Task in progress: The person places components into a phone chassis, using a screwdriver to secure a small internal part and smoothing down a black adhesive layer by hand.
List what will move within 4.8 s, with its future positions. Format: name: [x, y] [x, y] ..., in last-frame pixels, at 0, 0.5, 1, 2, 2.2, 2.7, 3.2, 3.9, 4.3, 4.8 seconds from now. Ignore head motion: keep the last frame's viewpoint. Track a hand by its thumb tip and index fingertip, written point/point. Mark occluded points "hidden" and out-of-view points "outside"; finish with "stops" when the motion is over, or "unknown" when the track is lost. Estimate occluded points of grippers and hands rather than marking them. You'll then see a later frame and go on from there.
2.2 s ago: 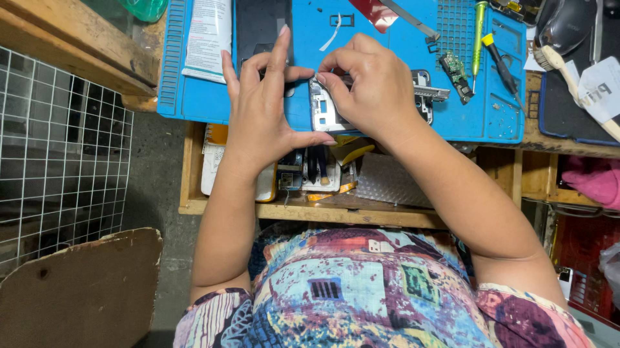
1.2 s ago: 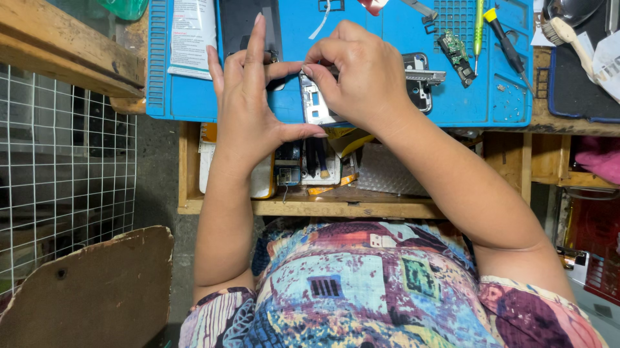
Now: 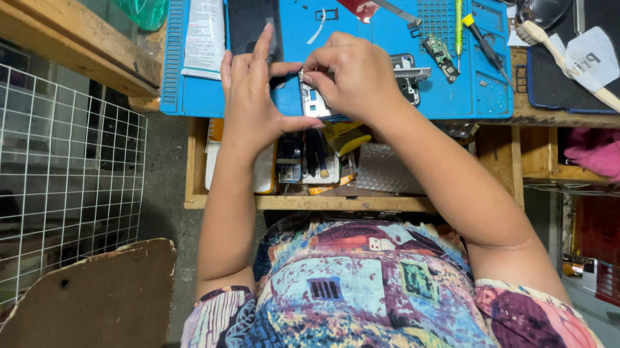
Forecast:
silver metal utility knife: [401, 73] [400, 76] [396, 76] [397, 80] [398, 78] [398, 84] [399, 91] [399, 72] [396, 76] [397, 77]
right hand: [306, 74]/[310, 69] [306, 75]/[311, 70] [303, 75]/[306, 70] [302, 88]/[305, 83] [301, 85]/[304, 79] [302, 94]/[305, 89] [304, 101]/[307, 99] [304, 67]/[309, 62] stops

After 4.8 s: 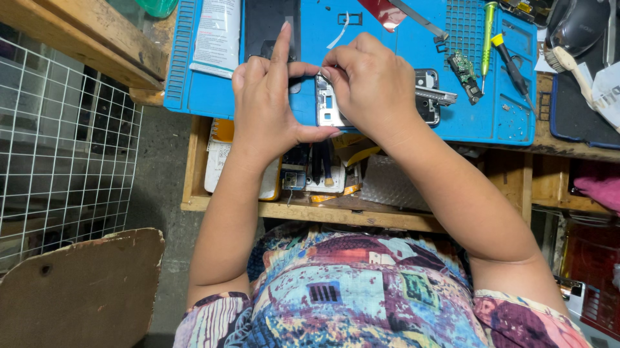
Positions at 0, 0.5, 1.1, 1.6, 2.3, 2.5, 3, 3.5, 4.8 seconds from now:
silver metal utility knife: [423, 94] [425, 84] [425, 100] [427, 114] [423, 91] [422, 92] [422, 88] [426, 110] [419, 94]
left hand: [340, 137]/[283, 26] [338, 135]/[284, 24] [336, 131]/[287, 27] [329, 127]/[287, 22] [336, 132]/[278, 25] [337, 134]/[279, 25] [334, 128]/[283, 26] [328, 128]/[286, 27] [335, 130]/[283, 26]
right hand: [323, 71]/[329, 68] [321, 76]/[327, 72] [320, 94]/[325, 88] [324, 111]/[327, 107] [324, 71]/[331, 66] [323, 69]/[330, 66] [319, 82]/[326, 76] [323, 107]/[328, 102] [321, 71]/[327, 68]

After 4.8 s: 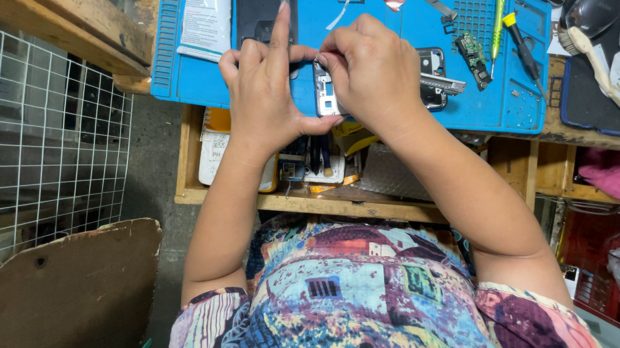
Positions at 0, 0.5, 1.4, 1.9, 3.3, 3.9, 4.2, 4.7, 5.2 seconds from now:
silver metal utility knife: [428, 81] [429, 82] [439, 101] [435, 96] [442, 97] [441, 99] [441, 99] [439, 73] [432, 68]
left hand: [336, 120]/[280, 5] [337, 121]/[279, 6] [332, 123]/[284, 6] [333, 118]/[285, 10] [332, 117]/[294, 7] [335, 118]/[294, 16] [335, 117]/[297, 8] [341, 121]/[286, 9] [342, 122]/[283, 8]
right hand: [322, 56]/[328, 53] [323, 57]/[331, 53] [329, 105]/[330, 101] [326, 87]/[330, 81] [329, 96]/[334, 91] [331, 90]/[335, 83] [331, 93]/[333, 85] [344, 69]/[337, 58] [340, 67]/[331, 59]

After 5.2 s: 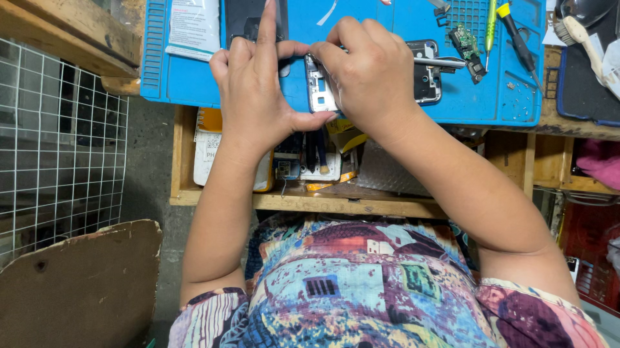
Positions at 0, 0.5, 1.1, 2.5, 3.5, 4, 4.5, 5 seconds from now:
silver metal utility knife: [421, 60] [419, 56] [428, 75] [425, 88] [421, 85] [412, 63] [421, 82] [419, 94]
left hand: [334, 117]/[268, 2] [329, 116]/[267, 2] [329, 119]/[266, 7] [322, 126]/[269, 5] [319, 123]/[271, 2] [319, 120]/[268, 6] stops
right hand: [329, 61]/[320, 53] [324, 74]/[317, 67] [328, 80]/[318, 76] [328, 112]/[320, 105] [326, 110]/[316, 104] [331, 104]/[314, 102] [325, 107]/[316, 100] [322, 105]/[314, 99]

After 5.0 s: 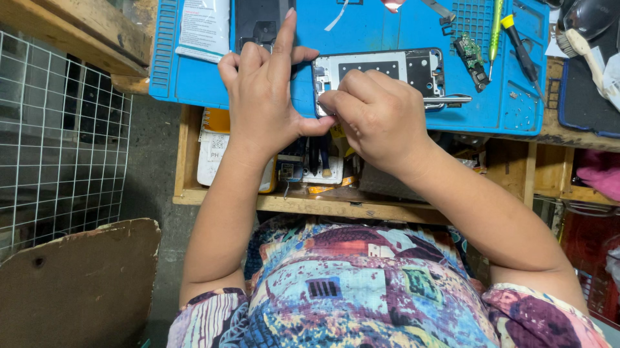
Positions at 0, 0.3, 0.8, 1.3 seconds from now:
phone chassis: [379, 83] [379, 84] [383, 82] [416, 49]
silver metal utility knife: [430, 101] [431, 96] [484, 43] [558, 55]
left hand: [331, 122]/[291, 13] [329, 125]/[289, 13] [333, 128]/[292, 3] [341, 106]/[282, 4]
right hand: [334, 110]/[327, 104] [339, 115]/[328, 110] [367, 130]/[353, 43] [372, 75]/[431, 7]

